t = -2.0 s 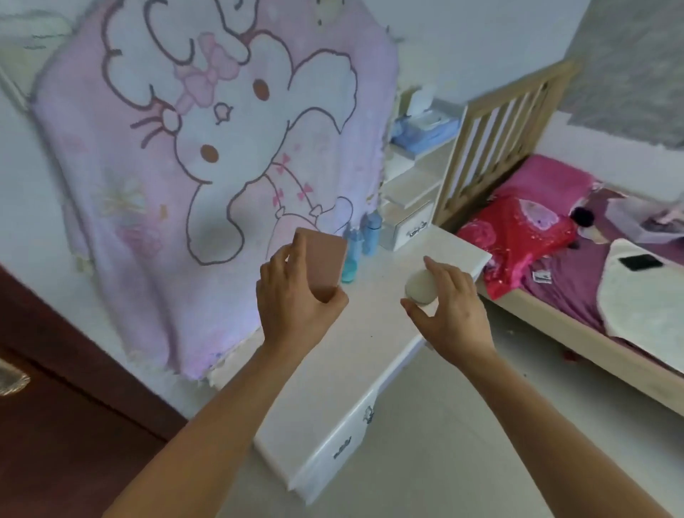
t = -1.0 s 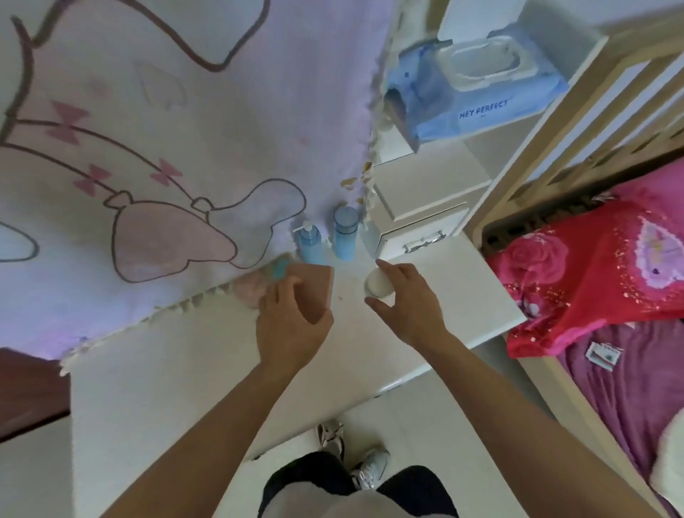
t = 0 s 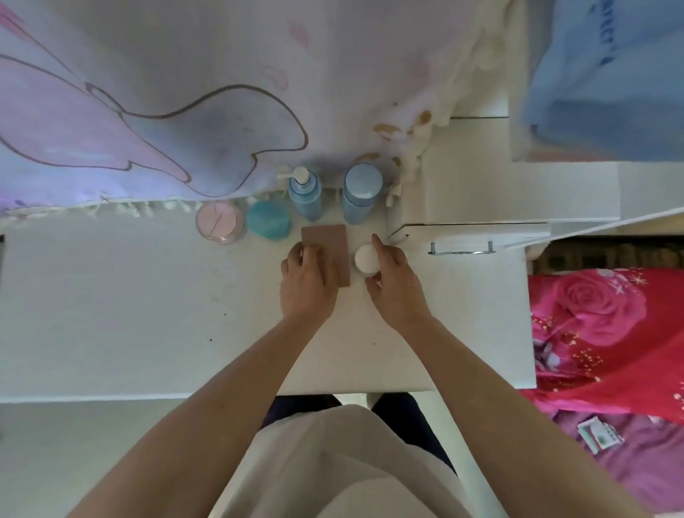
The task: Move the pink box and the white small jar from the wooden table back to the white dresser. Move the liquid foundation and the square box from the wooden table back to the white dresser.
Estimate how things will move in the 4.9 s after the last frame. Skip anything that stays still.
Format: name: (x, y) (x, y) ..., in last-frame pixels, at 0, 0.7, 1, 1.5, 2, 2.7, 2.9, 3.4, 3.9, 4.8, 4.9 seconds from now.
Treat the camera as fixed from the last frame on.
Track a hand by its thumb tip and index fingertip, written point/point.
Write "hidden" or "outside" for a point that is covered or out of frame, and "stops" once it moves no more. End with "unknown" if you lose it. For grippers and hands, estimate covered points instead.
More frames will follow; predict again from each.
left hand: (326, 261)/(316, 253) outside unknown
right hand: (368, 281)/(375, 238) (135, 378)/(119, 281) unknown

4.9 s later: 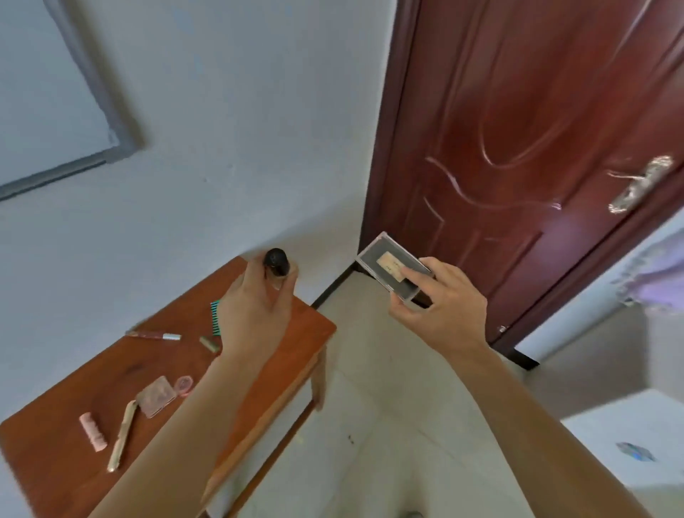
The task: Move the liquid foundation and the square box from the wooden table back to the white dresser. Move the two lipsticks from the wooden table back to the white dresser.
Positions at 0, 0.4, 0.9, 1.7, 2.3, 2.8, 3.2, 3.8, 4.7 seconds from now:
foundation bottle with black cap: (277, 267) (617, 312) outside outside outside outside outside stops
gray square makeup box: (393, 267) outside outside outside outside outside hidden hidden hidden
left hand: (293, 270)/(275, 266) (652, 325)/(628, 300) outside outside outside outside outside outside outside
right hand: (400, 288)/(404, 268) outside outside outside outside outside outside outside (597, 463)/(556, 393)

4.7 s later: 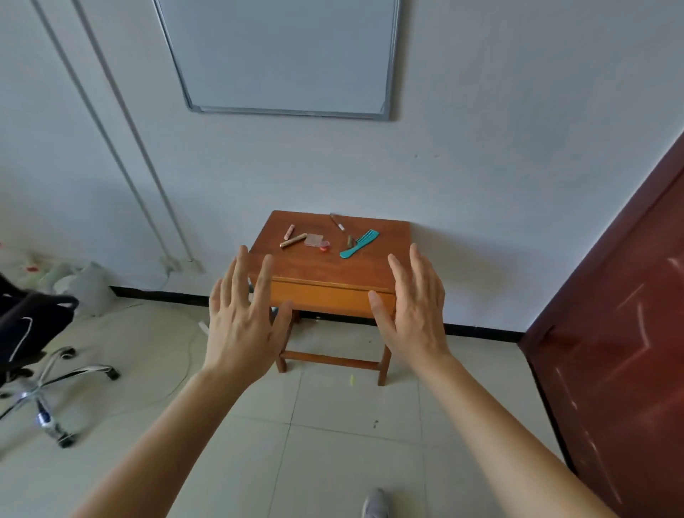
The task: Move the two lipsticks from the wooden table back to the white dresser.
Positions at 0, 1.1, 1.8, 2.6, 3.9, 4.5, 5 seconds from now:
long gold cosmetic tube: (293, 240) (293, 240) (300, 236) (315, 163) outside hidden hidden
small round pink jar: (325, 246) (325, 246) (321, 245) (370, 197) outside hidden hidden
left hand: (288, 301)/(267, 259) (291, 216)/(288, 207) (297, 237)/(296, 236) (314, 167)/(311, 165) outside unknown
right hand: (376, 290)/(394, 257) (327, 217)/(332, 207) (317, 241)/(322, 238) (363, 195)/(372, 190) outside unknown

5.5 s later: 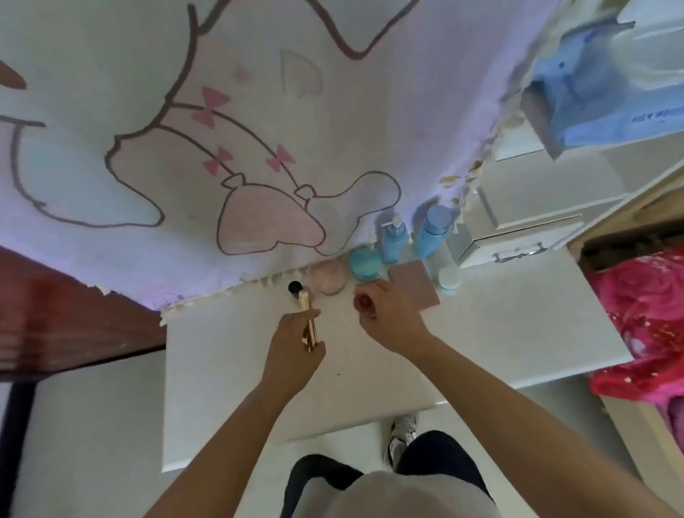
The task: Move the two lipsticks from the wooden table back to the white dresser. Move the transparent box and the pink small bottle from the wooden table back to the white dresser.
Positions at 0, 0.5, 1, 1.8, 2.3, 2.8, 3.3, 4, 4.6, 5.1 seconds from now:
small round pink jar: (364, 303) (352, 315) (348, 311) stops
left hand: (320, 345)/(320, 314) (328, 340)/(327, 318) (289, 315)/(287, 302) outside unknown
right hand: (365, 315)/(360, 299) (354, 322)/(348, 306) (340, 301)/(340, 280) outside unknown

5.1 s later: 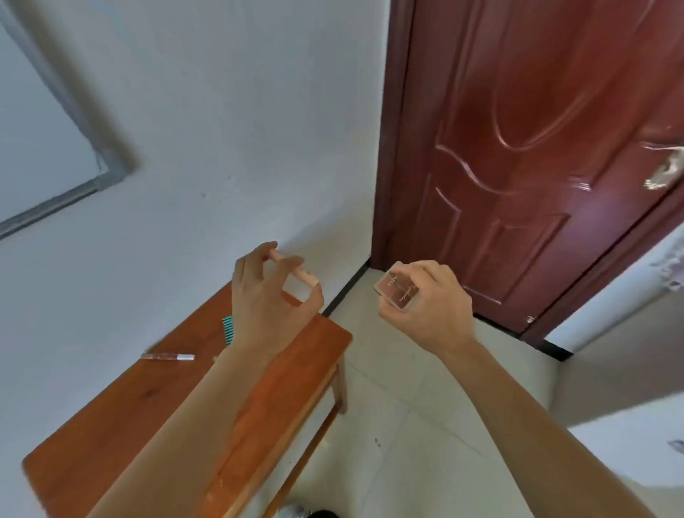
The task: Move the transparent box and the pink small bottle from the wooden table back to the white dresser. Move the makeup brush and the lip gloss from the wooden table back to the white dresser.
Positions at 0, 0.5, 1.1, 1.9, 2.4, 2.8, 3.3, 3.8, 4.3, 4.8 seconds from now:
slim pale pink lipstick: (295, 269) outside outside outside outside outside outside stops
small transparent square box: (397, 288) outside outside outside outside outside outside stops
left hand: (318, 290)/(303, 263) outside outside outside outside outside outside outside outside (400, 439)/(332, 423)
right hand: (386, 299)/(394, 274) outside outside outside outside outside outside outside outside (417, 358)/(395, 308)

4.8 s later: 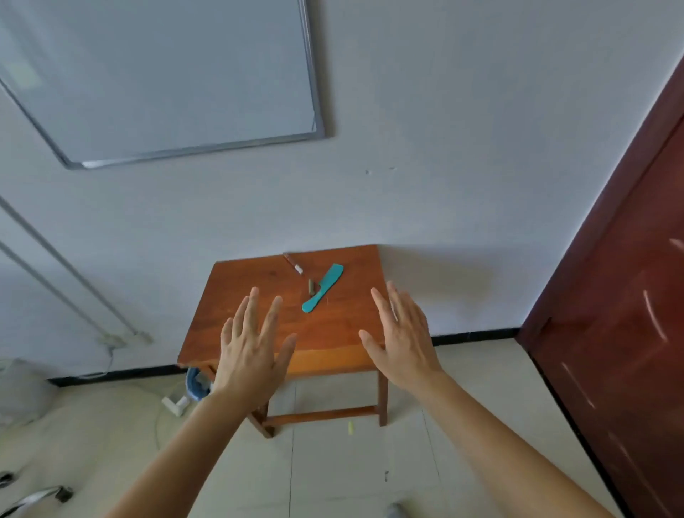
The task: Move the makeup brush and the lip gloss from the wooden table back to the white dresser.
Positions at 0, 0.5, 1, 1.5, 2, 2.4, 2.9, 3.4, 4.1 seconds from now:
lip gloss with silver cap: (294, 263) (294, 263) (294, 263) (283, 280) (289, 267) (373, 225) outside hidden hidden
short olive-gold lipstick: (311, 286) (311, 286) (311, 286) (311, 279) (320, 283) (420, 280) outside hidden hidden
left hand: (293, 332)/(276, 297) (272, 246)/(265, 225) (284, 257)/(291, 242) (269, 287)/(285, 273) (281, 274)/(291, 265) (368, 233)/(376, 227) outside unknown
right hand: (364, 327)/(379, 285) (326, 246)/(338, 222) (307, 273)/(328, 265) (305, 277)/(319, 278) (317, 283)/(328, 285) (420, 286)/(430, 293) outside unknown

